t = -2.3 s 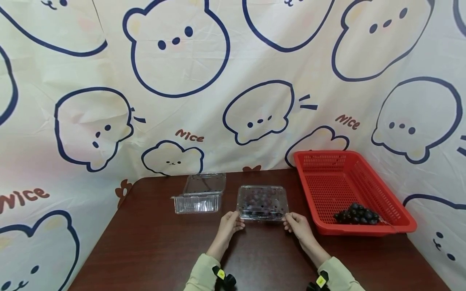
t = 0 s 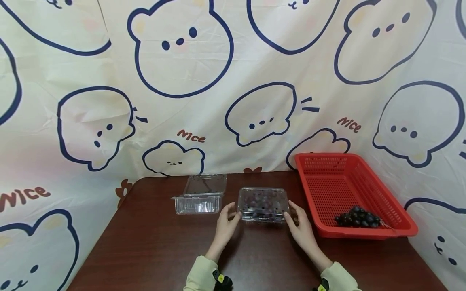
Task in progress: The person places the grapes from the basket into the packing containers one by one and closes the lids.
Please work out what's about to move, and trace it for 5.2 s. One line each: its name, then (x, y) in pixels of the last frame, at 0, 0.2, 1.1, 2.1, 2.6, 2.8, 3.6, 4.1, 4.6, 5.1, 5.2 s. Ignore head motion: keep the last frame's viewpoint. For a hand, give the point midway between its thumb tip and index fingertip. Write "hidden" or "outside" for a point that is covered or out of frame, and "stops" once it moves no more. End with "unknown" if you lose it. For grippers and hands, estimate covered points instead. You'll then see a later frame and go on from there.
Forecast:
clear plastic clamshell box filled with grapes: (263, 205) (263, 205) (263, 203) (264, 201) (263, 201) (263, 200) (263, 200) (263, 198) (263, 196) stops
left hand: (233, 208) (234, 205) (247, 208) (248, 206) (248, 207) (248, 207) (248, 205) (248, 203) (249, 201) unknown
right hand: (282, 208) (276, 208) (269, 209) stops

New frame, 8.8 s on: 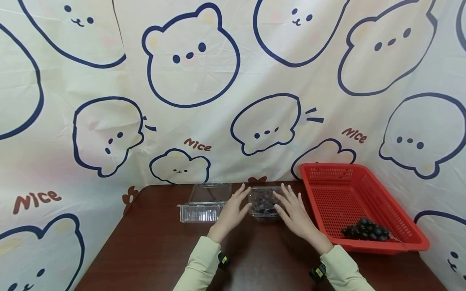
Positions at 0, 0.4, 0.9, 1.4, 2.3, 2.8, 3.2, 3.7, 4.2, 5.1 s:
left hand: (246, 196) (242, 194) (233, 192) (221, 190) (211, 190) (206, 190) (204, 193) (204, 200) (204, 208) (199, 208)
right hand: (270, 200) (272, 198) (278, 195) (283, 194) (290, 194) (293, 195) (296, 196) (299, 197) (303, 198) (309, 201)

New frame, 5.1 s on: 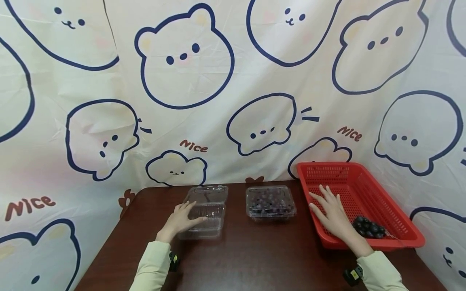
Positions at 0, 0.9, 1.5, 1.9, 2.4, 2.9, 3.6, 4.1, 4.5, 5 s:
right hand: (305, 200) (316, 201) (321, 201) (323, 201) (328, 199) (340, 198) (355, 206) (362, 213) (367, 221) (363, 224)

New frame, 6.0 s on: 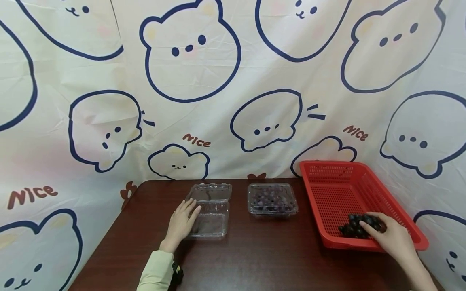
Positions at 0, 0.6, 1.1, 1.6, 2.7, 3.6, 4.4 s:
bunch of dark grapes: (362, 226) (358, 223) (357, 223) (364, 215) (368, 211) (367, 209) (363, 208)
right hand: (359, 219) (354, 216) (354, 214) (365, 203) (374, 195) (370, 194) (366, 192)

